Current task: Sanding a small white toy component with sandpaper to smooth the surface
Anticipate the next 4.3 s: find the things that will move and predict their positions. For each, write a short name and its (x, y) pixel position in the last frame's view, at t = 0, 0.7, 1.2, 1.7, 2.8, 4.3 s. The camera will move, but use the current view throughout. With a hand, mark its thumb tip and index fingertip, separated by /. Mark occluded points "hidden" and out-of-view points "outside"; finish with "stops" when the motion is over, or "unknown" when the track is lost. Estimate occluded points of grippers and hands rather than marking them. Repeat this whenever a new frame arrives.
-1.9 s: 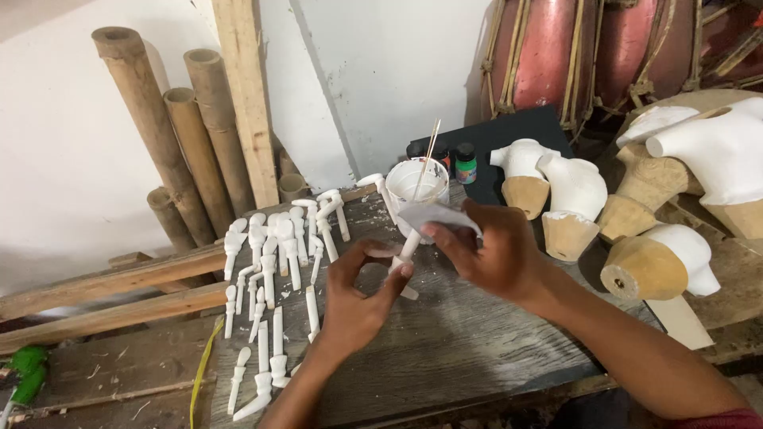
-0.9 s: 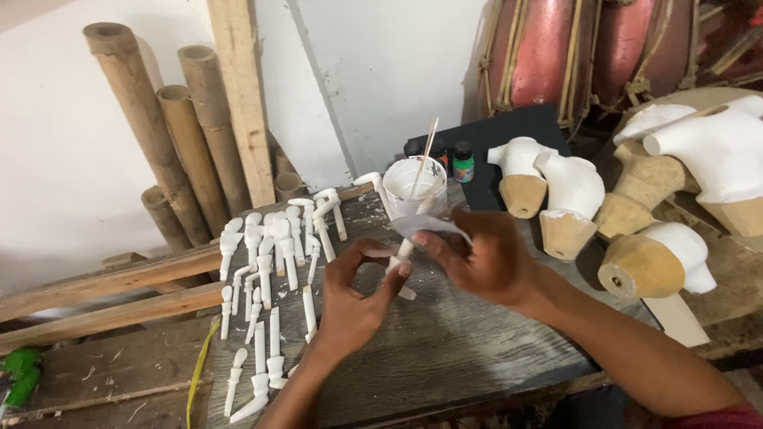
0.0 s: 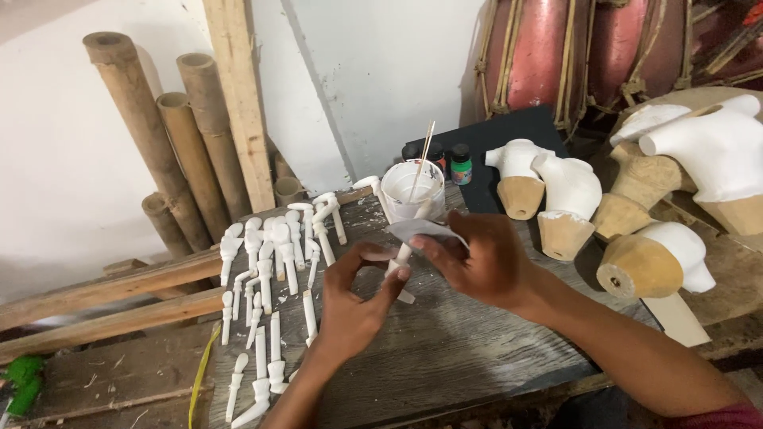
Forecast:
folded gray sandpaper: (426, 230) (432, 220) (435, 217) (428, 222) (430, 220) (426, 230)
right hand: (419, 243)/(453, 251) (424, 235)/(457, 242) (428, 229)/(434, 229) (417, 236)/(436, 248) (417, 231)/(447, 247) (411, 239)/(437, 255)

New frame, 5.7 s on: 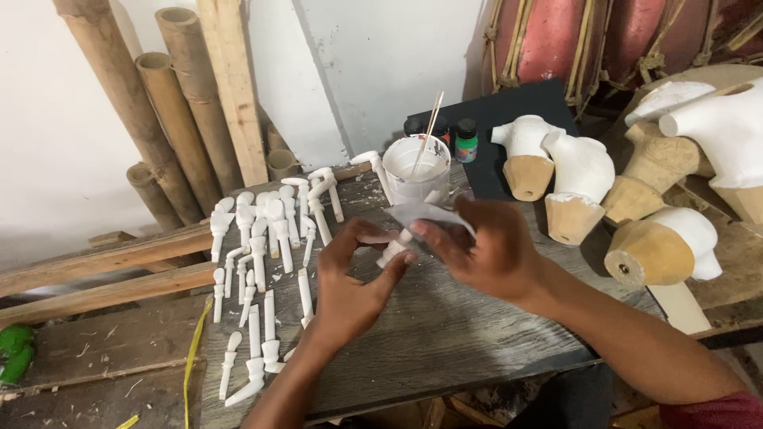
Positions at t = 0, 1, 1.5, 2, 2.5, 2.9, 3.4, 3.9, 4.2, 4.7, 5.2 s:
folded gray sandpaper: (429, 216) (429, 217) (446, 192) (456, 177) (455, 180) (443, 193) (446, 191) (464, 179) (463, 179) (465, 181) (465, 174)
white puppet forearm piece: (401, 241) (401, 240) (408, 234) (410, 228) (407, 228) (404, 226) (396, 228) (329, 204) (320, 249) (342, 277) (342, 277)
left hand: (410, 250)/(392, 241) (410, 248)/(394, 237) (411, 248)/(398, 235) (413, 247)/(396, 235) (409, 243)/(395, 229) (407, 244)/(394, 229) (405, 241)/(389, 226) (335, 233)/(319, 219) (329, 265)/(312, 264) (355, 290)/(327, 269) (351, 190)/(357, 185)
right hand: (407, 222)/(451, 238) (417, 218)/(444, 239) (427, 207)/(454, 230) (441, 182)/(467, 202) (438, 183)/(471, 205) (421, 206)/(445, 223) (427, 199)/(468, 214) (447, 189)/(476, 197) (449, 187)/(477, 202) (448, 186)/(475, 203) (443, 179)/(477, 201)

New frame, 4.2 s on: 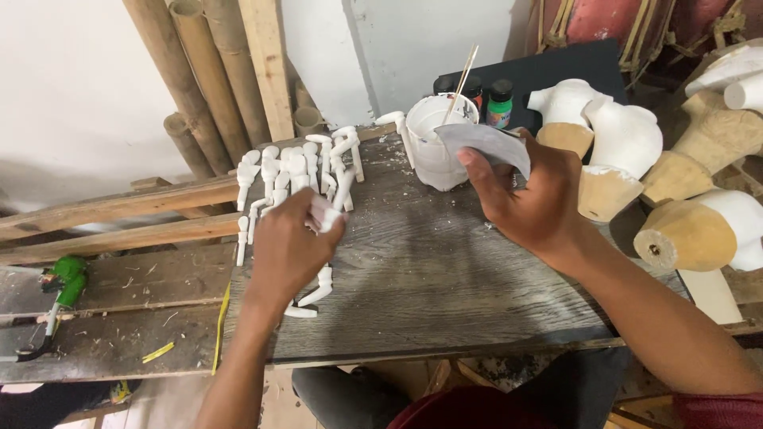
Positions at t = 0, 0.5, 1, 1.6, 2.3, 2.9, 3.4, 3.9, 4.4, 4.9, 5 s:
folded gray sandpaper: (484, 143) (485, 145) (486, 137) (483, 140) (481, 144) (462, 149) (457, 167) (482, 174) (518, 167) (497, 162) (494, 166)
white puppet forearm piece: (402, 126) (402, 126) (402, 126) (401, 127) (367, 110) (394, 119) (395, 135) (405, 161) (420, 168) (420, 177) (418, 179)
left hand: (343, 223)/(327, 221) (367, 250)/(342, 228) (372, 152)/(379, 148) (409, 157)/(409, 158) (363, 156)/(354, 139) (400, 169)/(389, 135) (397, 176)/(397, 158) (400, 186)/(395, 172) (402, 188)/(409, 169) (407, 193)/(416, 176) (408, 191)/(416, 175)
right hand: (468, 150)/(497, 168) (467, 149)/(494, 168) (462, 141)/(496, 167) (465, 143)/(500, 169) (461, 152)/(496, 168) (441, 153)/(475, 165) (441, 167)/(478, 188) (466, 166)/(482, 176) (475, 163)/(494, 158) (460, 162)/(472, 158) (458, 164)/(474, 160)

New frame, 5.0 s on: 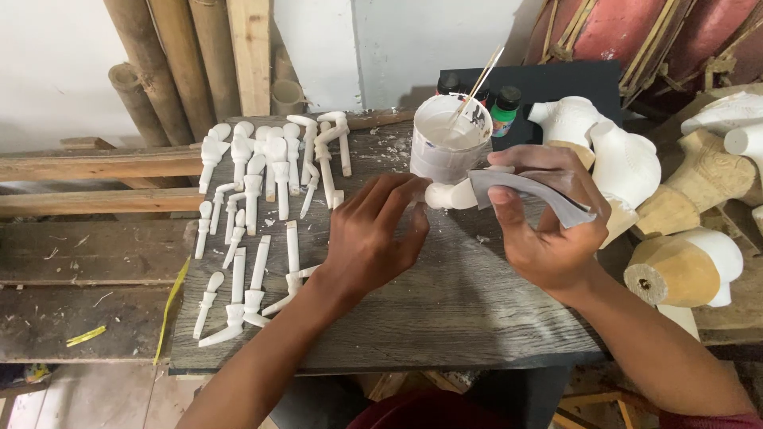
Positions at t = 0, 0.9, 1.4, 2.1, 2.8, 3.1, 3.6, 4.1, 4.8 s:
folded gray sandpaper: (531, 192) (530, 191) (511, 203) (524, 177) (490, 193) (510, 178) (520, 175) (490, 194) (520, 174)
right hand: (491, 184)/(505, 180) (489, 179)/(509, 179) (488, 187)/(505, 186) (456, 200)/(482, 194) (474, 196)/(496, 199) (475, 195)/(487, 192) (476, 180)/(490, 180) (472, 199)/(487, 198) (480, 182)/(503, 193)

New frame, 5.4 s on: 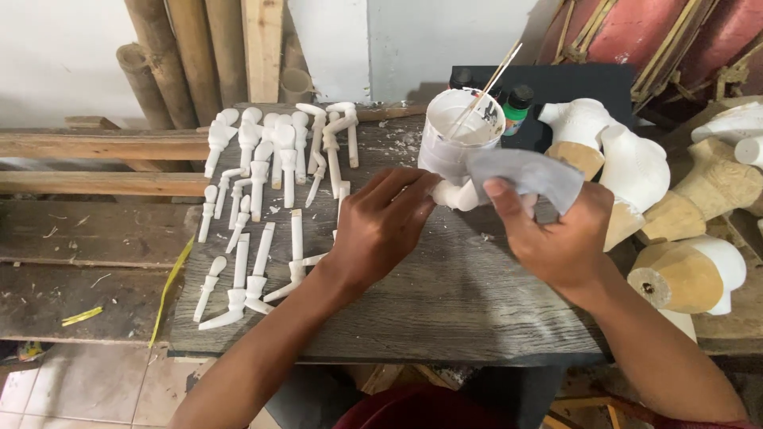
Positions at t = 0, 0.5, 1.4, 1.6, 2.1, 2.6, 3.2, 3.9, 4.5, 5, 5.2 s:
folded gray sandpaper: (525, 175) (516, 185) (503, 192) (504, 188) (532, 169) (529, 172) (529, 175) (521, 178) (508, 186) (520, 177) (527, 174)
right hand: (486, 175)/(512, 186) (476, 191)/(498, 191) (476, 198)/(498, 201) (470, 194)/(494, 196) (492, 173)/(509, 190) (484, 175)/(499, 187) (481, 178)/(509, 195) (486, 176)/(495, 185) (487, 191)/(513, 200) (479, 178)/(488, 188) (486, 173)/(517, 196)

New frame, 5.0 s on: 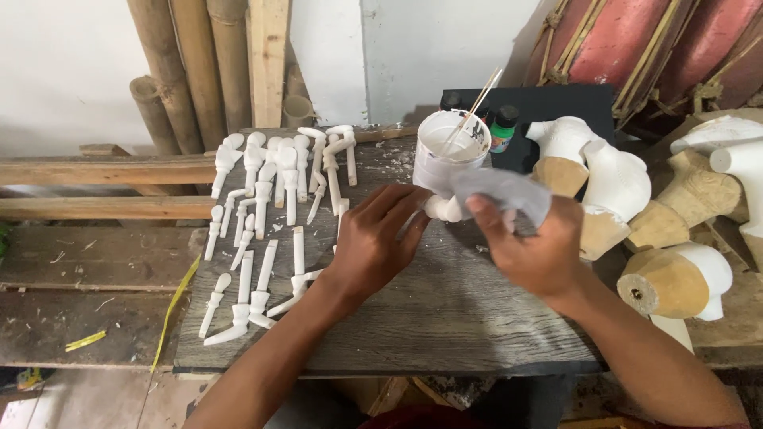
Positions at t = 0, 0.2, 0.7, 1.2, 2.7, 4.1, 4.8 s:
right hand: (464, 192)/(473, 202) (469, 188)/(500, 208) (471, 186)/(497, 203) (480, 198)/(498, 210) (479, 199)/(507, 221) (481, 194)/(493, 203) (475, 195)/(497, 210)

